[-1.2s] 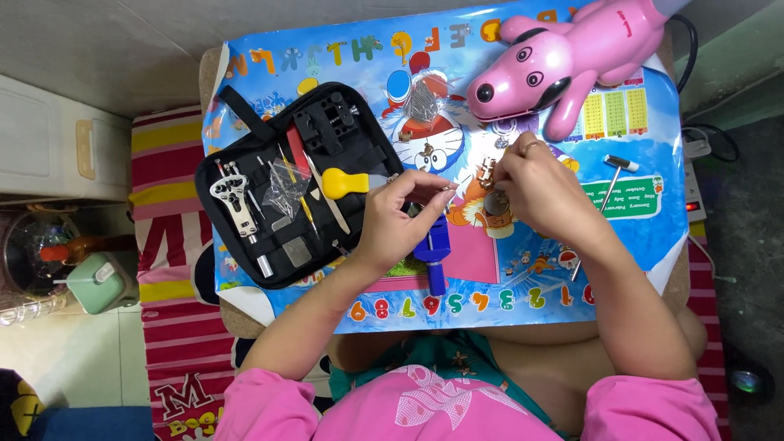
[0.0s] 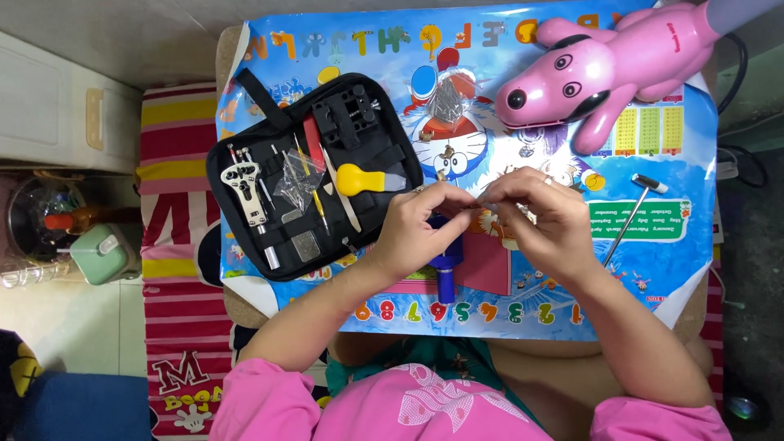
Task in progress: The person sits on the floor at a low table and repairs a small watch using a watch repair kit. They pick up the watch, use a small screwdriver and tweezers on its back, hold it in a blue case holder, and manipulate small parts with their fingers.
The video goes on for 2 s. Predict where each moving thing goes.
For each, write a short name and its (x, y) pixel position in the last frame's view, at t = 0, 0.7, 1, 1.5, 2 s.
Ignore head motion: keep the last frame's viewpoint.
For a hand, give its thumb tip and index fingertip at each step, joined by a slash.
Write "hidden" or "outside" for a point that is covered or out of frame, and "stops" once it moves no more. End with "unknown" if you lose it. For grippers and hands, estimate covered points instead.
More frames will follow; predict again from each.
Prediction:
left hand: (473, 210)/(478, 204) (471, 208)/(475, 208) (472, 206)/(471, 206) (472, 207)/(470, 219) (470, 211)/(472, 211)

